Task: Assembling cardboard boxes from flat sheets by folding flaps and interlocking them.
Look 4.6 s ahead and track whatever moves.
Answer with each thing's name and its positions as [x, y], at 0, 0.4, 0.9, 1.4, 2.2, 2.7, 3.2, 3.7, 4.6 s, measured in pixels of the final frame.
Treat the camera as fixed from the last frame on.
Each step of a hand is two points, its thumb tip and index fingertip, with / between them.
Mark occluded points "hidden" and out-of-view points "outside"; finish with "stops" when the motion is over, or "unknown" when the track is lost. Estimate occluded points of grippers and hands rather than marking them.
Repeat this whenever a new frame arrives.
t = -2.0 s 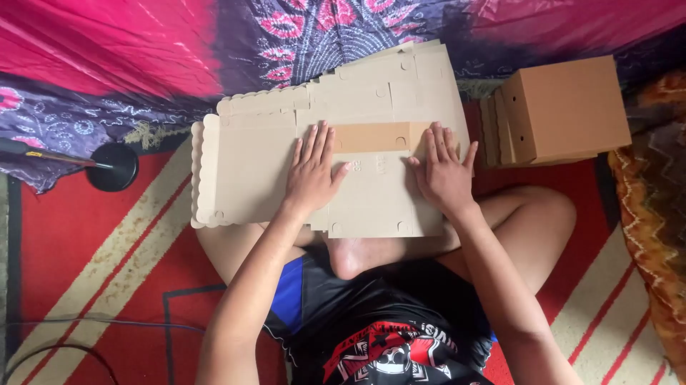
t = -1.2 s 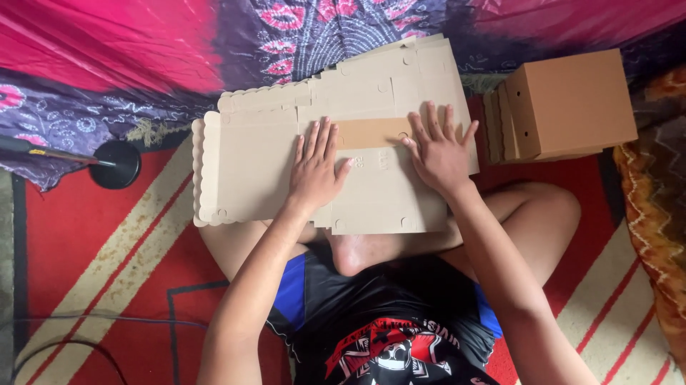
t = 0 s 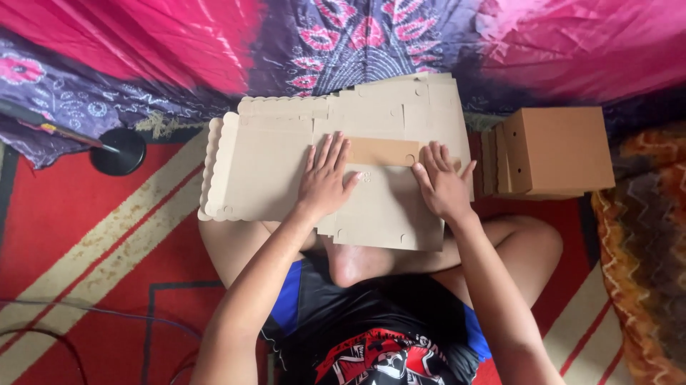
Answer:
die-cut cardboard box sheet with scalloped edges: [343, 184] [337, 183] [340, 187] [335, 184] [346, 181] [345, 182] [346, 189] [363, 184] [375, 207]
left hand: [359, 175]/[347, 143] [359, 175]/[347, 144] [388, 174]/[383, 143] [340, 161]/[337, 137] [351, 144]/[350, 123] [341, 148]/[329, 107] [334, 151]/[347, 144] [358, 135]/[365, 135] [380, 196]/[371, 165]
right hand: [413, 163]/[425, 147] [388, 156]/[399, 138] [383, 159]/[388, 141] [411, 163]/[417, 141] [416, 166]/[415, 146] [422, 172]/[434, 146] [433, 196]/[443, 165] [445, 194]/[454, 180] [444, 161]/[441, 153]

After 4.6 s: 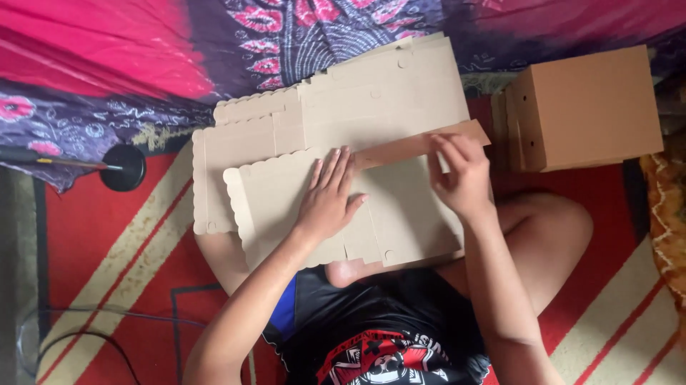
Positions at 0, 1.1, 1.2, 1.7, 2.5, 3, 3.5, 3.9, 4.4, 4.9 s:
left hand: [365, 194]/[353, 159] [331, 155]/[317, 132] [329, 157]/[315, 128] [335, 158]/[314, 119] [334, 159]/[293, 116] [332, 162]/[286, 117] [331, 161]/[288, 115] [332, 159]/[289, 115] [334, 160]/[289, 113] [329, 164]/[292, 123]
right hand: [433, 148]/[426, 141] [349, 158]/[356, 153] [347, 156]/[354, 152] [350, 155]/[360, 145] [350, 154]/[360, 143] [369, 147]/[385, 131] [407, 141]/[424, 123] [435, 134]/[454, 116] [430, 135]/[457, 108] [461, 140]/[480, 120]

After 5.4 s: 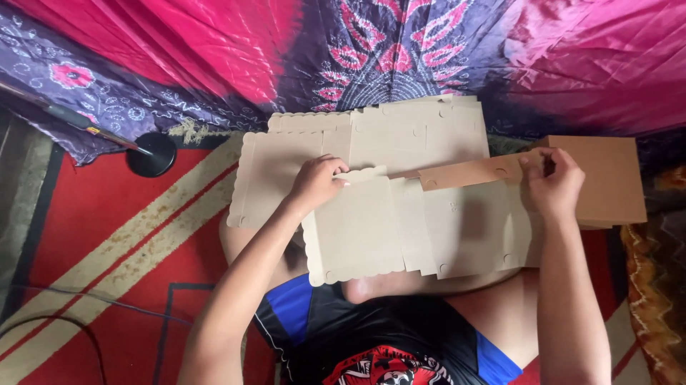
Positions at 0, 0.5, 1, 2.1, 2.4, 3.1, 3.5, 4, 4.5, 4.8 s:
left hand: [345, 183]/[346, 173] [357, 174]/[366, 168] [380, 205]/[376, 171] [403, 197]/[391, 164] [395, 200]/[389, 169] [381, 190]/[391, 166] [366, 188]/[368, 166] [344, 192]/[339, 167] [343, 190]/[338, 166] [338, 192]/[328, 169]
right hand: [526, 157]/[538, 155] [412, 180]/[414, 160] [382, 194]/[386, 167] [391, 188]/[397, 168] [391, 187]/[399, 165] [394, 187]/[396, 165] [394, 188]/[396, 166] [394, 190]/[395, 166] [347, 186]/[350, 163] [355, 202]/[359, 176]

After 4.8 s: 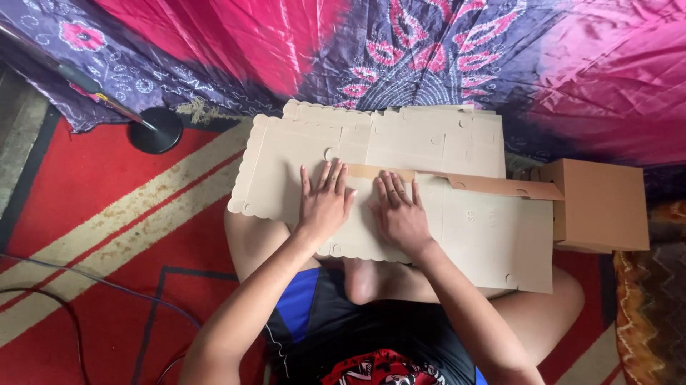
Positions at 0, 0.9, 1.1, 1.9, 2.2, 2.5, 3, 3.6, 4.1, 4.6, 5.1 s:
die-cut cardboard box sheet with scalloped edges: [433, 222] [435, 217] [436, 217] [435, 216] [438, 218] [439, 221] [443, 224] [443, 228] [447, 229] [451, 223] [450, 222]
left hand: [354, 192]/[346, 167] [337, 179]/[343, 163] [336, 174]/[340, 164] [334, 176]/[339, 167] [357, 193]/[347, 164] [368, 193]/[347, 168] [366, 195]/[356, 169] [363, 194]/[356, 167] [373, 195]/[377, 169] [387, 192]/[404, 170] [383, 193]/[406, 170]
right hand: [370, 203]/[377, 178] [365, 191]/[366, 165] [366, 192]/[367, 167] [366, 192]/[366, 167] [367, 192]/[367, 166] [368, 193]/[369, 168] [378, 192]/[385, 172] [409, 188]/[410, 153] [407, 197]/[408, 173] [430, 193]/[417, 169] [434, 204]/[420, 172]

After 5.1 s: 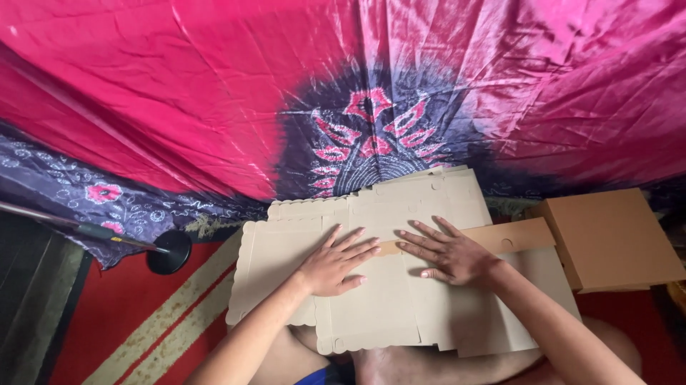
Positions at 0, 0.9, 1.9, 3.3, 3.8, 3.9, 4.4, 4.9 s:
die-cut cardboard box sheet with scalloped edges: [439, 293] [441, 297] [432, 296] [425, 274] stops
left hand: [364, 278]/[382, 249] [355, 288]/[366, 256] [353, 269]/[359, 250] [344, 314]/[328, 291] [338, 298]/[311, 278] [338, 301]/[304, 281] [342, 298]/[312, 282] [343, 302]/[313, 285]
right hand: [420, 277]/[400, 245] [419, 279]/[409, 244] [407, 308]/[406, 266] [398, 301]/[396, 291] [388, 309]/[380, 304] [372, 313]/[363, 306] [368, 314]/[365, 305] [414, 315]/[415, 307]

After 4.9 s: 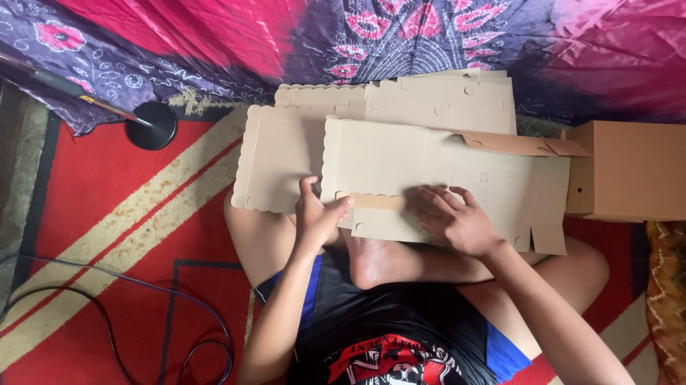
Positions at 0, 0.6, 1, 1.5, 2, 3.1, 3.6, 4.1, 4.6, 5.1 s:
left hand: [350, 201]/[319, 181] [352, 204]/[358, 166] [349, 209]/[356, 156] [353, 207]/[358, 156] [346, 207]/[374, 144] stops
right hand: [420, 222]/[422, 215] [378, 228]/[373, 209] [368, 223]/[350, 211] [401, 227]/[383, 214] [418, 230]/[407, 213] [380, 220]/[368, 207] [422, 227]/[414, 213] [398, 228]/[394, 212] [369, 225]/[363, 209] [403, 226]/[401, 213]

